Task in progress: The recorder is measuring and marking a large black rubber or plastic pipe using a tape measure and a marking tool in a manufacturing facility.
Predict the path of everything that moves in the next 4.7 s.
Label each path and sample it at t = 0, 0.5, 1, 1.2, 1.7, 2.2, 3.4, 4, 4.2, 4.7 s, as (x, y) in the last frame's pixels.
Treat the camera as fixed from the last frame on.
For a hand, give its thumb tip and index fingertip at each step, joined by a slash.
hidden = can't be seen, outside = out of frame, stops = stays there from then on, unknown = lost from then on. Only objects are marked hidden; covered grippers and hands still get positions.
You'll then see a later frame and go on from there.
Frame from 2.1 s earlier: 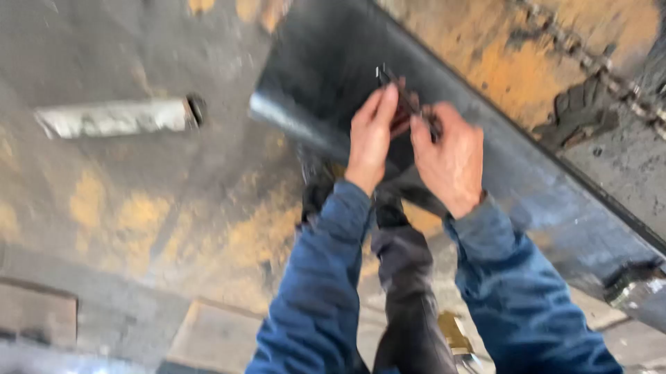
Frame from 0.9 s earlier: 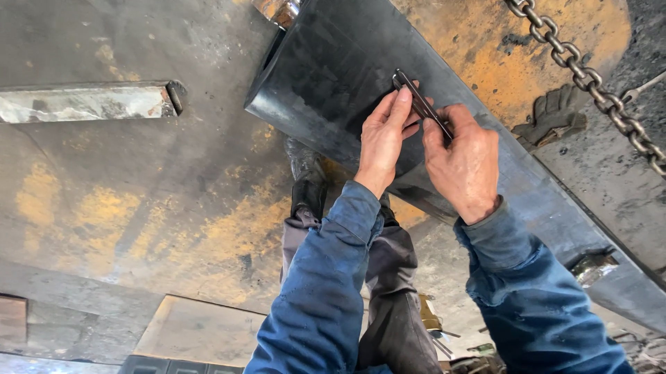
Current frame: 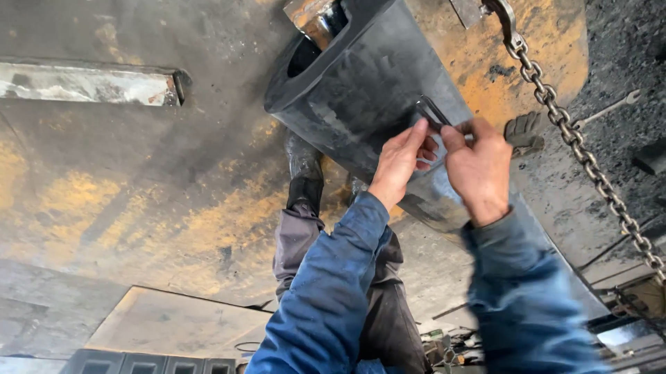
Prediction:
dark metal marking dividers: (437, 118) (429, 124) (436, 133) (423, 173) (497, 233) (478, 244) (487, 211) (487, 210) (488, 211) (492, 206)
left hand: (421, 122)/(436, 138) (423, 122)/(416, 144) (389, 140)/(398, 150) (417, 167)/(417, 168) (494, 229)/(485, 220) (476, 233)/(468, 230) (483, 200)/(481, 200) stops
right hand: (447, 130)/(456, 134) (433, 170)/(447, 137) (444, 141)/(434, 147) (426, 197)/(421, 195) (499, 251)/(493, 250) (481, 259)/(478, 257) (487, 229)/(482, 228) (489, 228)/(485, 227) (490, 228)/(487, 227) (502, 233)/(505, 228)

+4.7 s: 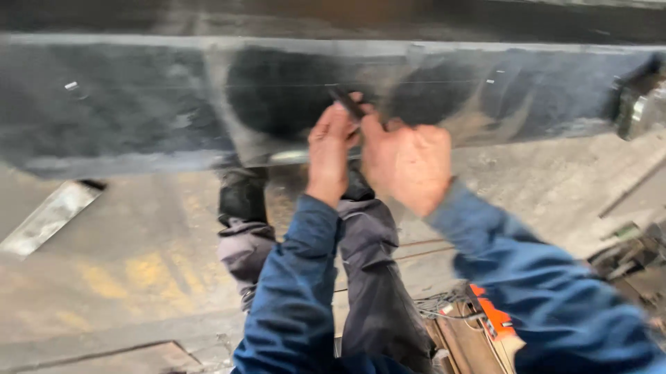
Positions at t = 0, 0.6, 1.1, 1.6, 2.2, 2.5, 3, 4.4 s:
dark metal marking dividers: (351, 106) (340, 104) (352, 98) (355, 95) (349, 111) (334, 123) (337, 120) hidden
left hand: (341, 106)/(356, 99) (349, 109)/(360, 104) (282, 127)/(198, 105) (253, 101)/(102, 68) (253, 91)/(102, 64) (290, 115)/(257, 102) (336, 106)/(326, 135) (398, 284)/(384, 279)
right hand: (373, 141)/(373, 130) (356, 134)/(357, 125) (365, 112)/(374, 116) (365, 107)/(375, 109) (359, 121)/(357, 131) (347, 134)/(332, 138) (341, 139)/(306, 163) (406, 308)/(411, 309)

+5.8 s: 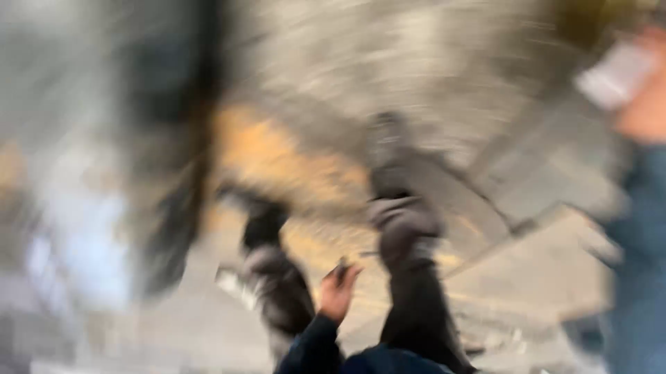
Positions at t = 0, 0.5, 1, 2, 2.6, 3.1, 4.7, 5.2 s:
dark metal marking dividers: (340, 273) (279, 311) (118, 350) (111, 284) (111, 281) (104, 284) (99, 280) (95, 279)
white measuring tape strip: hidden (289, 182) (125, 293) (119, 227) (107, 223) (108, 220) (93, 220) (85, 220)
left hand: (353, 269)/(355, 267) (282, 301)/(300, 307) (102, 346)/(120, 328) (101, 275)/(114, 268) (100, 272)/(114, 267) (98, 273)/(110, 271) (92, 270)/(103, 269) (91, 268)/(101, 268)

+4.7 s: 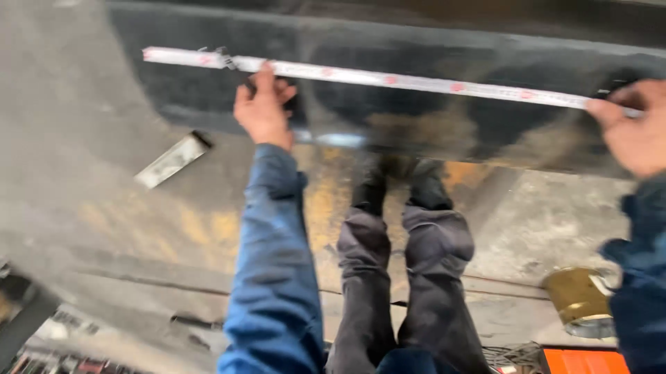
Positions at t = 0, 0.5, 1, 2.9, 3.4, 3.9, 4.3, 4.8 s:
dark metal marking dividers: (246, 79) (248, 73) (252, 73) hidden (542, 137) (633, 111) outside outside
white measuring tape strip: (427, 84) (430, 77) (473, 83) hidden (560, 136) (633, 113) outside outside
right hand: (602, 112)/(620, 117) (608, 116)/(629, 111) (607, 107)/(609, 116) (590, 194)/(594, 190) outside outside outside outside

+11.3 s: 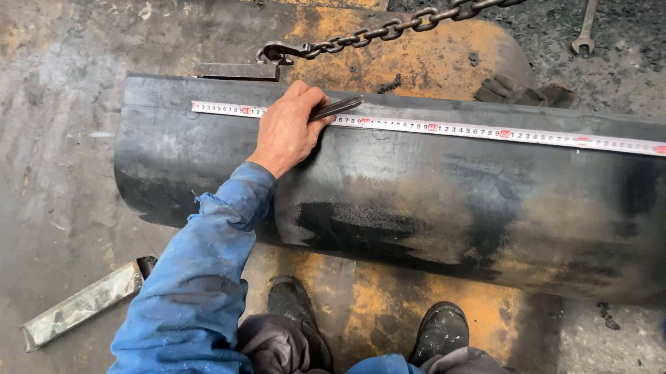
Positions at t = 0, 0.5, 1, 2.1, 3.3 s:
dark metal marking dividers: (330, 109) (332, 111) (331, 113) (324, 115) (488, 104)
white measuring tape strip: (506, 134) (495, 130) (478, 127) (497, 133) (480, 135)

